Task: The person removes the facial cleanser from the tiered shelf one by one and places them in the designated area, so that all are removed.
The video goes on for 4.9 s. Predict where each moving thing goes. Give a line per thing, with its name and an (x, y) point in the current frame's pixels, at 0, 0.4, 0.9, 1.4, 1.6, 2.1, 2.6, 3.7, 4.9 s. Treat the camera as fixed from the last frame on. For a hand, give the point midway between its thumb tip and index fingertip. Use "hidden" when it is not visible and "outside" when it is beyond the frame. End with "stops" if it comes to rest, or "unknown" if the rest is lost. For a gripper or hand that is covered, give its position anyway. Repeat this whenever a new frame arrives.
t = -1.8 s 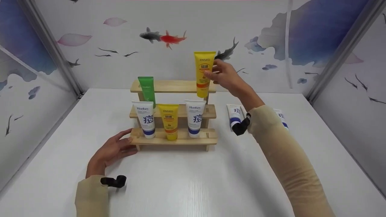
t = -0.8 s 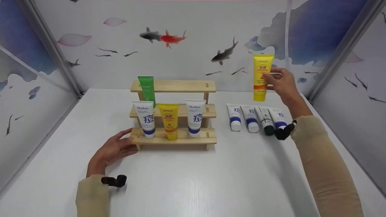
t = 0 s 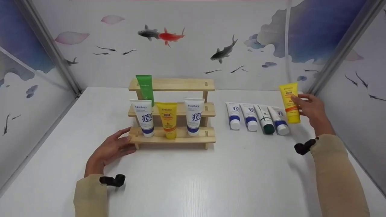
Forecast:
yellow cleanser tube: (291, 102) (297, 114) (292, 120) stops
right hand: (296, 96) (304, 107) (299, 113) (299, 117) (299, 118) (300, 118) (297, 104) (224, 71) (157, 74)

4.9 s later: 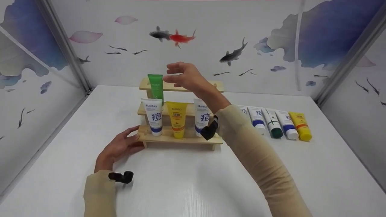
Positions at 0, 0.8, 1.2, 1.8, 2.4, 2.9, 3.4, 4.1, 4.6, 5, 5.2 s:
green cleanser tube: (157, 89) (157, 89) (157, 89) (171, 71) (207, 59) (237, 78) (250, 102) (249, 124) (247, 134) (247, 141) (249, 143)
right hand: (168, 74) (161, 81) (161, 84) (175, 62) (212, 50) (246, 67) (258, 90) (254, 112) (250, 123) (249, 130) (250, 132)

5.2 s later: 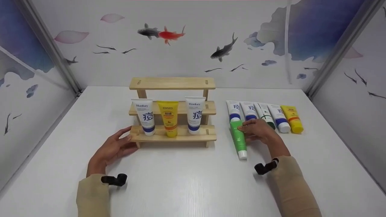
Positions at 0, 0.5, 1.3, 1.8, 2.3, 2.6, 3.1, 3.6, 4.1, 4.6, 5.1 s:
white and blue cleanser tube: (195, 115) (195, 115) (195, 115) (195, 115) (195, 115) (195, 115) (194, 115) (197, 115) (214, 121) (234, 127) (253, 120)
right hand: (243, 127) (244, 130) (246, 129) (235, 113) (216, 111) (205, 110) (198, 112) (201, 112) (217, 116) (236, 121) (256, 115)

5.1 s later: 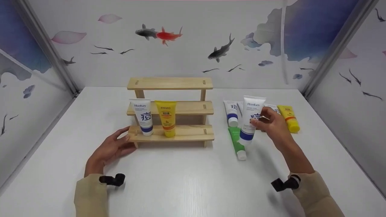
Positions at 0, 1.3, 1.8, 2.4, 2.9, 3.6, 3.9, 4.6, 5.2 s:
white and blue cleanser tube: (250, 119) (257, 139) (255, 144) stops
right hand: (253, 114) (260, 131) (258, 137) (258, 138) (259, 136) (251, 117) (229, 110) (192, 112) (177, 114)

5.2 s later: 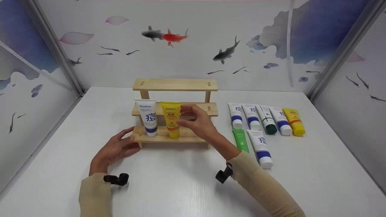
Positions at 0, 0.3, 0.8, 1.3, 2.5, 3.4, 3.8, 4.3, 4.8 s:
yellow cleanser tube: (172, 119) (172, 120) (173, 120) (179, 126) (250, 130) (284, 134) (283, 142) (280, 149) (279, 151)
right hand: (181, 115) (178, 116) (176, 116) (184, 121) (254, 120) (289, 121) (285, 130) (281, 138) (280, 141)

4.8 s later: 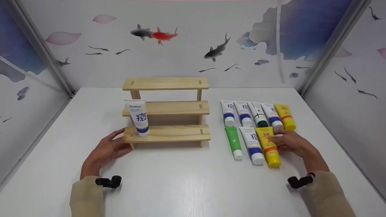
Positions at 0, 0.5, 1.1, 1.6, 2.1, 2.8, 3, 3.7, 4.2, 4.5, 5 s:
right hand: (271, 136) (272, 136) (273, 135) (276, 129) (259, 114) (209, 106) (198, 107) (163, 114) (151, 115) (147, 116) (140, 115)

